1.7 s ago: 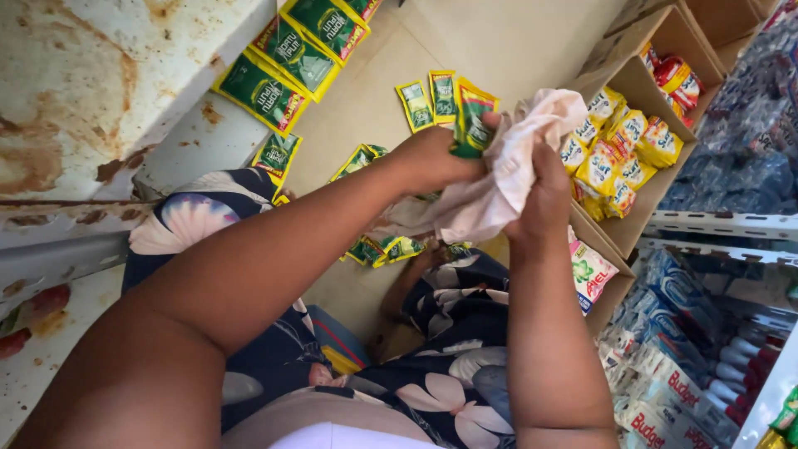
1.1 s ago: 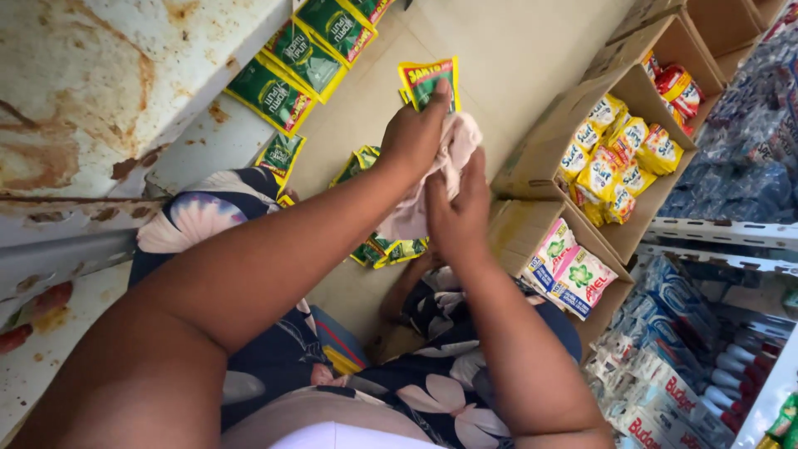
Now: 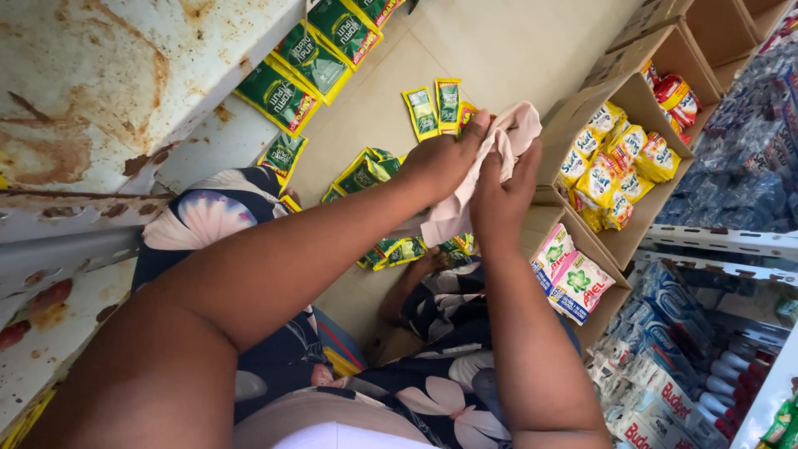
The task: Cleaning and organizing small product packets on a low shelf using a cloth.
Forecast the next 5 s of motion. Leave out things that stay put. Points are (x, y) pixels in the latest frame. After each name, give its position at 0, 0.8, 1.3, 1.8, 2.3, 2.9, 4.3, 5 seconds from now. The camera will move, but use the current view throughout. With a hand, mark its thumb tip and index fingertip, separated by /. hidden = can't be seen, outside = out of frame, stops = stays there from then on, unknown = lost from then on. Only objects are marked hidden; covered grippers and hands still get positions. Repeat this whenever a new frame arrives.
strip of green and yellow sachets: (468, 117) (468, 115) (468, 112) (461, 112) (460, 113) (470, 106) (444, 101) (468, 171)
pale pink cloth: (486, 162) (481, 165) (479, 163) (475, 162) (474, 162) (459, 170) (456, 174) (535, 157)
left hand: (482, 114)/(467, 163) (467, 167)/(469, 141) (473, 125)/(463, 141) (475, 120)/(453, 159) (465, 149)/(463, 135) (477, 100)/(455, 142) (422, 56)/(447, 111) (538, 200)/(495, 205)
right hand: (492, 157)/(514, 130) (490, 159)/(502, 127) (479, 159)/(509, 127) (474, 159)/(505, 130) (471, 159)/(491, 130) (450, 177)/(486, 141) (469, 165)/(472, 145) (546, 153)/(542, 124)

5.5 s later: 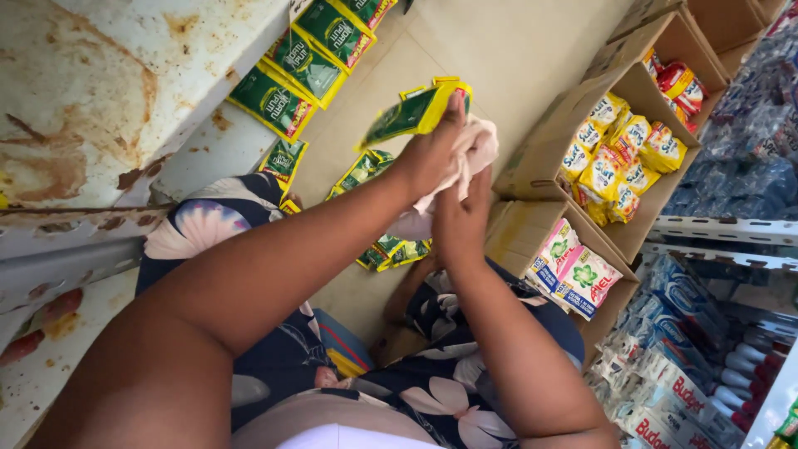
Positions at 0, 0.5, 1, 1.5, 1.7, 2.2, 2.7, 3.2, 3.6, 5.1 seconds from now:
strip of green and yellow sachets: (418, 115) (437, 136) (433, 138) (420, 116) (424, 114) (452, 111) (478, 140) (481, 143) (474, 139) (439, 97)
pale pink cloth: (466, 156) (489, 151) (491, 134) (461, 155) (474, 140) (494, 162) (515, 170) (527, 165) (518, 172) (468, 165)
left hand: (457, 87)/(482, 104) (488, 128)/(488, 136) (468, 112)/(476, 132) (467, 99)/(466, 120) (469, 102)/(470, 97) (513, 159)/(487, 126) (521, 177)/(513, 119) (527, 191)/(517, 118) (531, 154)/(515, 146) (467, 96)/(478, 108)
right hand: (446, 182)/(472, 143) (484, 156)/(492, 139) (480, 141)/(493, 127) (443, 171)/(464, 140) (465, 138)/(470, 130) (492, 129)/(488, 125) (487, 131)/(483, 130) (508, 133)/(498, 121) (506, 143)/(492, 120) (470, 152)/(487, 129)

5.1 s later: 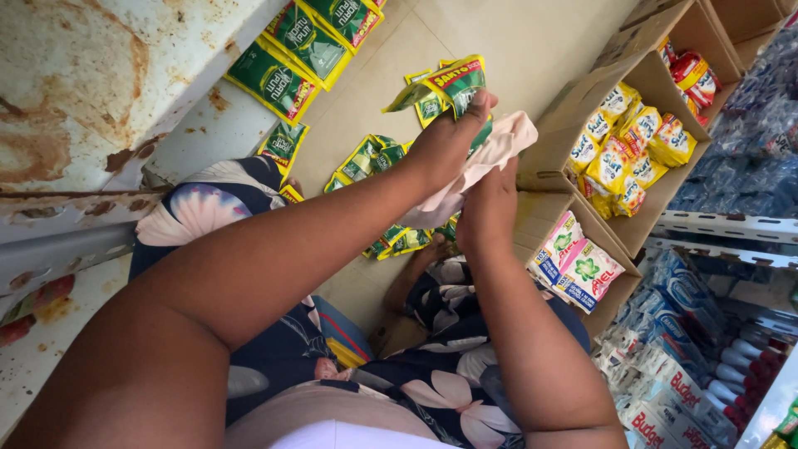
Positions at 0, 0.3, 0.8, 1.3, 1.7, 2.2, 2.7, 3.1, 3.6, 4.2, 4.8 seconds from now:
strip of green and yellow sachets: (456, 87) (453, 85) (450, 87) (447, 78) (448, 88) (452, 85) (458, 98) (470, 126) (473, 131) (460, 107) (475, 109)
pale pink cloth: (484, 160) (483, 154) (484, 154) (482, 155) (475, 163) (481, 154) (501, 170) (530, 149) (521, 144) (504, 152) (517, 160)
left hand: (487, 87)/(496, 101) (484, 86)/(492, 103) (487, 97)/(480, 129) (479, 81)/(495, 99) (478, 87)/(495, 104) (472, 80)/(501, 93) (511, 114)/(514, 118) (551, 177)/(518, 154) (499, 132)/(513, 147) (501, 110)/(515, 77) (550, 143)/(530, 111)
right hand: (487, 147)/(505, 123) (485, 148)/(508, 124) (488, 159)/(494, 129) (466, 150)/(495, 131) (476, 159)/(502, 138) (491, 155)/(493, 126) (522, 126)/(524, 108) (525, 144)/(527, 125) (529, 119)/(534, 110) (514, 124)/(510, 123) (549, 124)/(527, 104)

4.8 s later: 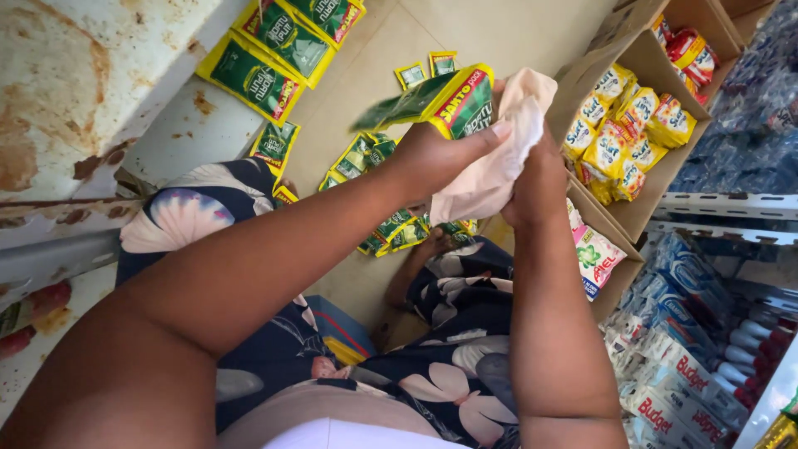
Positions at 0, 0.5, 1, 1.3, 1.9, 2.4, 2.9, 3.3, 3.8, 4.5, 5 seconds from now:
strip of green and yellow sachets: (451, 102) (456, 145) (427, 125) (432, 132) (433, 126) (422, 85) (442, 119) (434, 96) (441, 90) (463, 108) (435, 78)
pale pink cloth: (499, 152) (532, 147) (484, 130) (500, 129) (492, 124) (458, 140) (487, 138) (472, 139) (471, 142) (441, 205) (458, 150)
left hand: (528, 132)/(508, 101) (501, 197)/(469, 222) (477, 99)/(503, 132) (481, 120)/(491, 173) (466, 123)/(488, 124) (444, 73)/(473, 109) (475, 114)/(478, 171) (482, 85)/(486, 141) (461, 86)/(488, 90) (524, 148)/(501, 126) (460, 83)/(472, 108)
right hand: (528, 113)/(505, 94) (537, 111)/(536, 88) (488, 147)/(521, 107) (511, 124)/(537, 106) (495, 129)/(519, 110) (445, 162)/(462, 126) (477, 136)/(482, 124) (476, 135)/(479, 126) (474, 149)/(476, 128) (465, 140)/(456, 129) (457, 152)/(451, 141)

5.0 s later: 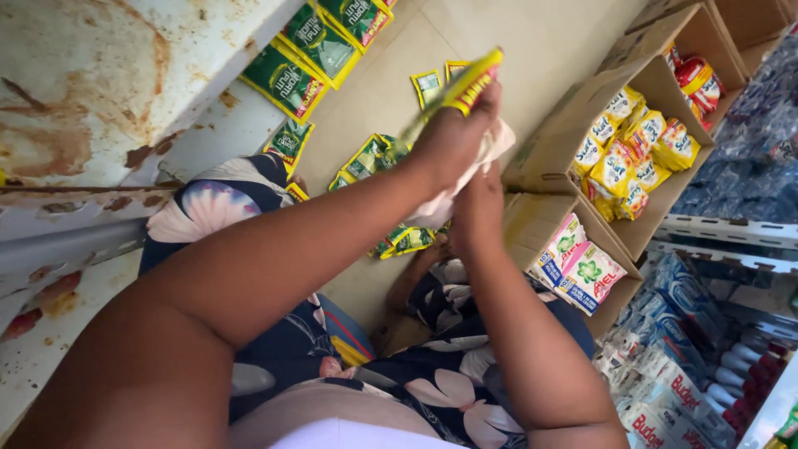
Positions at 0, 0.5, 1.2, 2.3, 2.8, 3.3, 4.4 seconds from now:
strip of green and yellow sachets: (464, 87) (467, 95) (463, 86) (446, 85) (440, 88) (444, 87) (468, 109)
pale pink cloth: (476, 160) (483, 154) (495, 150) (472, 151) (469, 146) (471, 148) (432, 208)
left hand: (490, 95)/(497, 119) (492, 107)/(511, 93) (482, 83)/(505, 85) (461, 79)/(480, 89) (462, 85)/(480, 109) (463, 81)/(483, 111) (466, 80)/(492, 87)
right hand: (477, 161)/(469, 149) (479, 143)/(469, 137) (498, 157)/(502, 133) (466, 171)/(471, 134) (466, 157)/(466, 132) (471, 161)/(470, 136) (468, 157)/(450, 147)

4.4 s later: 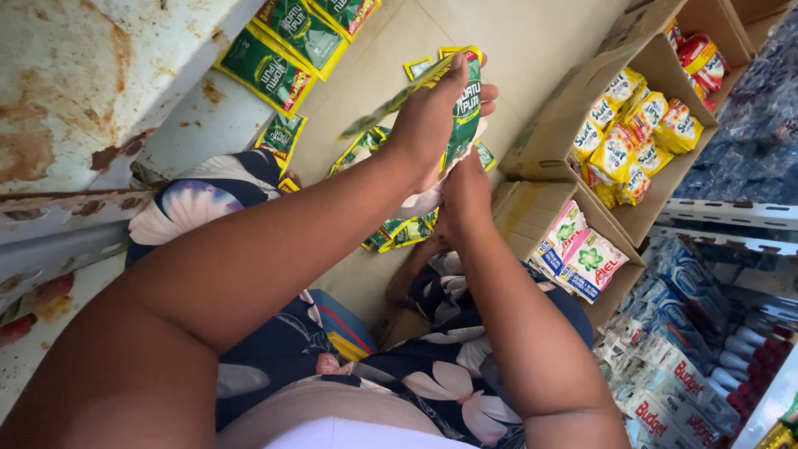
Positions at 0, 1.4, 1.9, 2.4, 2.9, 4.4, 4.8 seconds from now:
strip of green and yellow sachets: (460, 95) (428, 74) (467, 92) (476, 52) (498, 87) (422, 80) (449, 51)
pale pink cloth: (426, 200) (410, 207) (395, 207) (479, 141) (475, 165) (462, 293) (453, 204)
left hand: (456, 64)/(485, 71) (460, 67)/(474, 75) (468, 55)/(487, 67) (471, 69)/(469, 66) (491, 61)/(517, 100) outside outside
right hand: (461, 145)/(444, 136) (422, 160)/(423, 143) (417, 160)/(411, 156) (467, 144)/(479, 134) (495, 146)/(494, 117) (468, 305)/(457, 281) (465, 211)/(479, 160)

